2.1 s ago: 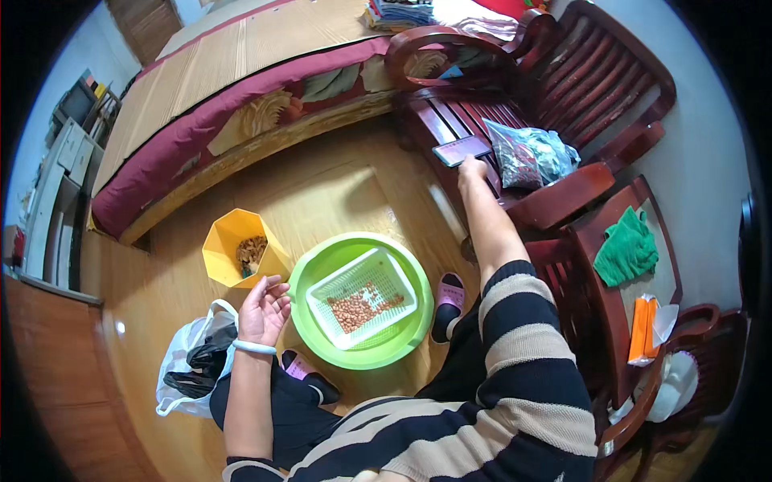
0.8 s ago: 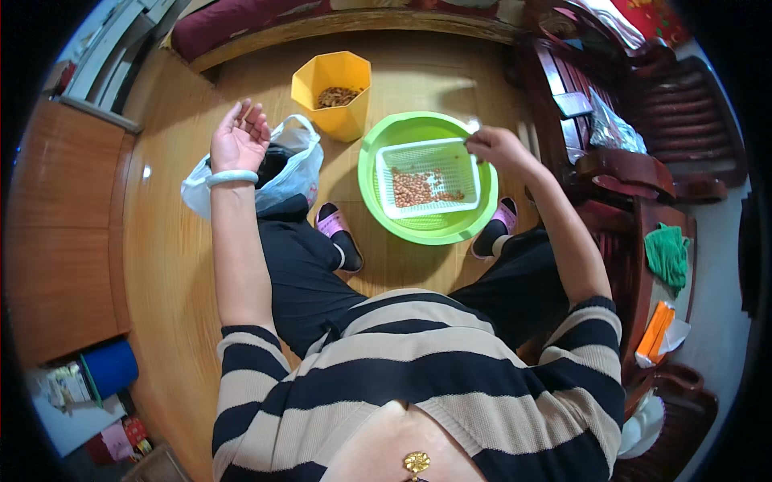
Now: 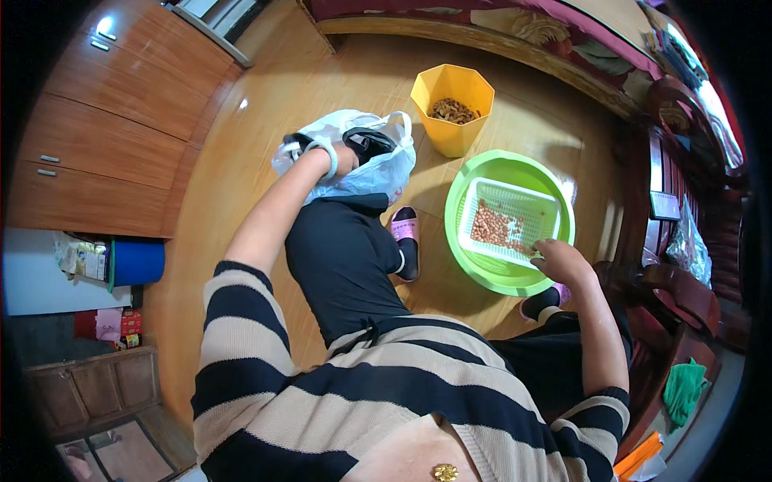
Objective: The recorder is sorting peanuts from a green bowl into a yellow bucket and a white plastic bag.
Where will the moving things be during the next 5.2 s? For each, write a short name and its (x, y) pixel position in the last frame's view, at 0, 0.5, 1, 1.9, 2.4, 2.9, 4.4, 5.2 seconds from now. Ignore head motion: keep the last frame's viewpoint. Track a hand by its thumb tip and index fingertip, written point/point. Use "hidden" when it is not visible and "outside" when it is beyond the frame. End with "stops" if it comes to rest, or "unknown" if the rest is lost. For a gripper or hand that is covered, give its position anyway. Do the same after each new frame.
green plastic basin: (509, 223) (509, 223) (519, 234) (489, 251) (489, 243) stops
yellow octagonal bucket: (452, 108) (452, 108) (452, 108) (452, 108) (453, 101) (494, 126) stops
left hand: (345, 172)/(349, 173) (369, 186)/(364, 180) (369, 232)/(368, 229) (362, 217)/(363, 219) (353, 218)/(355, 222) (356, 206)/(359, 212) (502, 211)/(506, 226) (508, 218)/(507, 231)
right hand: (536, 261)/(539, 252) (531, 265)/(533, 256) (563, 278)/(578, 276) (535, 294)/(544, 294) (474, 115)/(473, 126) (526, 148)/(522, 158) (508, 219)/(505, 218) (512, 225)/(507, 225)

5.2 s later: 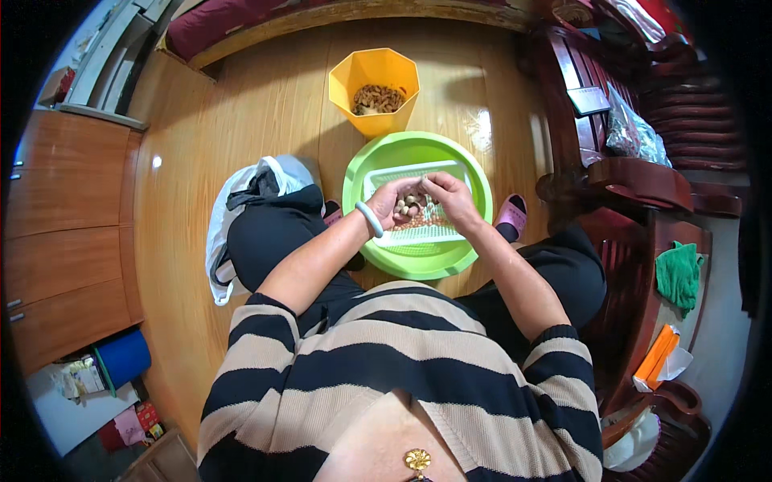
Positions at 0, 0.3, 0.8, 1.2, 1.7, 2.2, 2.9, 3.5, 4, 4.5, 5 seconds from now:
handful of unshelled peanuts: (409, 204) (410, 206) (415, 197) (408, 202) (403, 201) (402, 187) stops
left hand: (417, 178)/(422, 191) (417, 175)/(417, 200) (414, 177)/(424, 193) (412, 176)/(415, 196) (410, 169)/(412, 187) (402, 165)/(413, 174) (397, 168)/(413, 172) (405, 159)/(410, 174) (409, 165)/(416, 186) (408, 173)/(411, 192) (407, 167)/(408, 188)
right hand: (425, 183)/(420, 185) (420, 185)/(423, 189) (430, 178)/(420, 183) (431, 180)/(423, 189) (409, 186)/(409, 181) (386, 90)/(389, 96) (413, 184)/(419, 179) (413, 171)/(413, 170) (414, 174)/(420, 175) (418, 175)/(413, 180) (421, 176)/(413, 178)

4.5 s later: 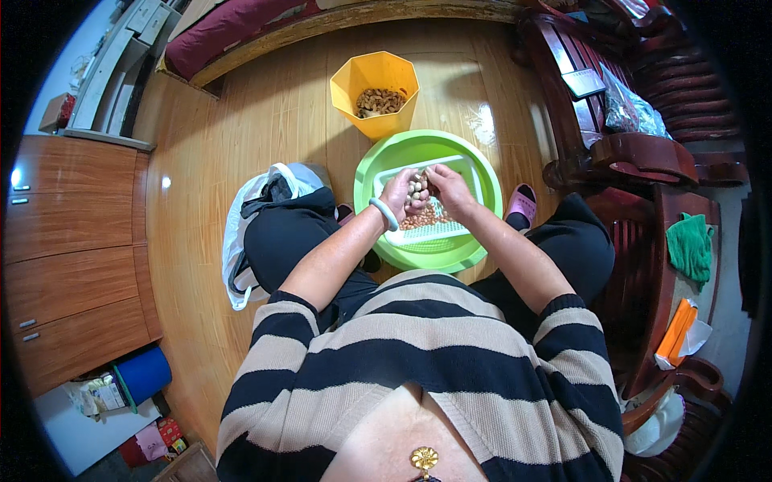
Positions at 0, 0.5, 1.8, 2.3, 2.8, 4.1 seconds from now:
left hand: (417, 168)/(421, 186) (415, 162)/(418, 183) (412, 163)/(426, 168) (416, 159)/(419, 171) (417, 161)/(419, 182) (408, 162)/(422, 165)
right hand: (427, 169)/(422, 174) (429, 169)/(422, 172) (422, 168)/(423, 170) (418, 171)/(418, 167) (420, 170)/(423, 170) (392, 98)/(396, 97)

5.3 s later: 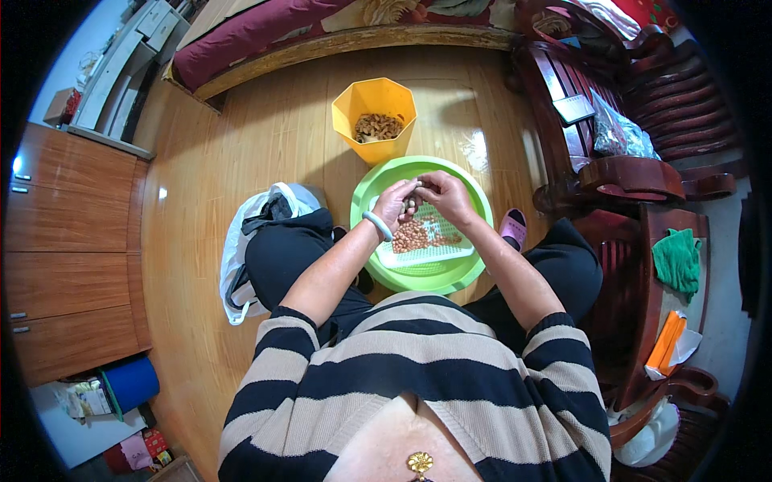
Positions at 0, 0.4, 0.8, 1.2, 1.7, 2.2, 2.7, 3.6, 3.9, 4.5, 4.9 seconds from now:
left hand: (412, 181)/(416, 189) (418, 182)/(421, 203) (414, 180)/(417, 198) (416, 186)/(420, 203) (411, 204)/(400, 217) (396, 174)/(412, 195) (405, 175)/(419, 174) (414, 172)/(421, 187) (417, 177)/(423, 200) (417, 183)/(419, 205) (415, 201)/(402, 212)
right hand: (419, 188)/(418, 178) (417, 193)/(422, 192) (417, 188)/(417, 195) (428, 188)/(422, 191) (435, 206)/(444, 201) (406, 171)/(411, 175) (411, 168)/(417, 163) (420, 184)/(422, 182) (419, 191)/(423, 189) (431, 187)/(422, 193) (435, 201)/(441, 196)

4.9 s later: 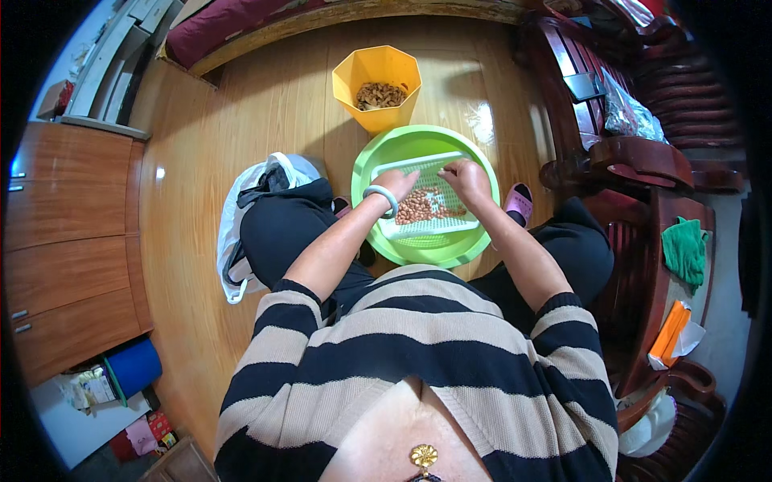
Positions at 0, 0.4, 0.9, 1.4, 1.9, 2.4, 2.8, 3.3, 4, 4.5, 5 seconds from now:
left hand: (419, 171)/(405, 183) (414, 140)/(417, 163) (392, 133)/(417, 148) (414, 144)/(428, 161) (420, 144)/(425, 162) (425, 153)/(431, 174) (427, 158)/(430, 178) (419, 158)/(417, 177) (381, 131)/(421, 142) (419, 149)/(429, 157) (418, 149)/(427, 167)
right hand: (439, 172)/(446, 167) (414, 156)/(414, 155) (395, 112)/(397, 107) (428, 154)/(428, 150) (426, 154)/(424, 154) (427, 163)/(428, 166) (446, 157)/(436, 162) (422, 170)/(420, 169) (413, 145)/(406, 138) (429, 152)/(428, 150) (426, 155)/(428, 154)

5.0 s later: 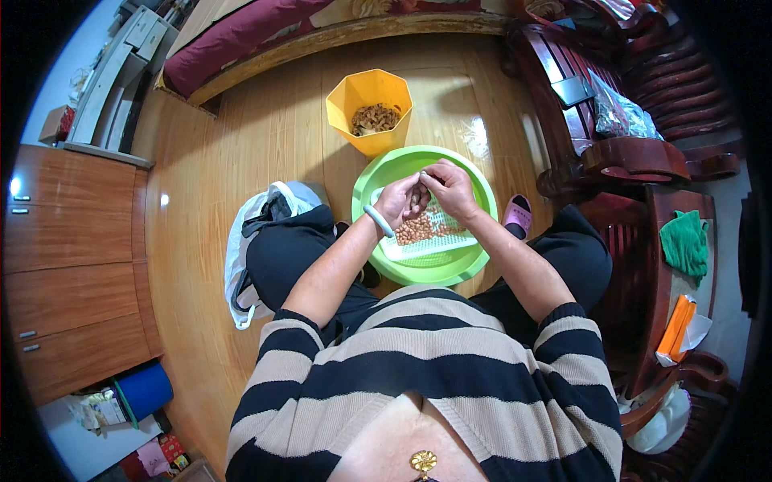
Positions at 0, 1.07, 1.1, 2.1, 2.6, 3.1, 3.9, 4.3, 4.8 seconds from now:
left hand: (414, 171)/(424, 188) (411, 165)/(422, 188) (409, 163)/(420, 185) (412, 167)/(420, 174) (425, 170)/(430, 186) (415, 166)/(421, 190) (402, 175)/(410, 189) (404, 170)/(411, 179) (366, 139)/(384, 143)
right hand: (422, 177)/(424, 175) (421, 177)/(421, 178) (423, 173)/(418, 174) (424, 169)/(415, 168) (423, 178)/(421, 178) (419, 176)/(424, 181) (433, 183)/(434, 181) (431, 186)/(431, 192) (429, 165)/(419, 171)

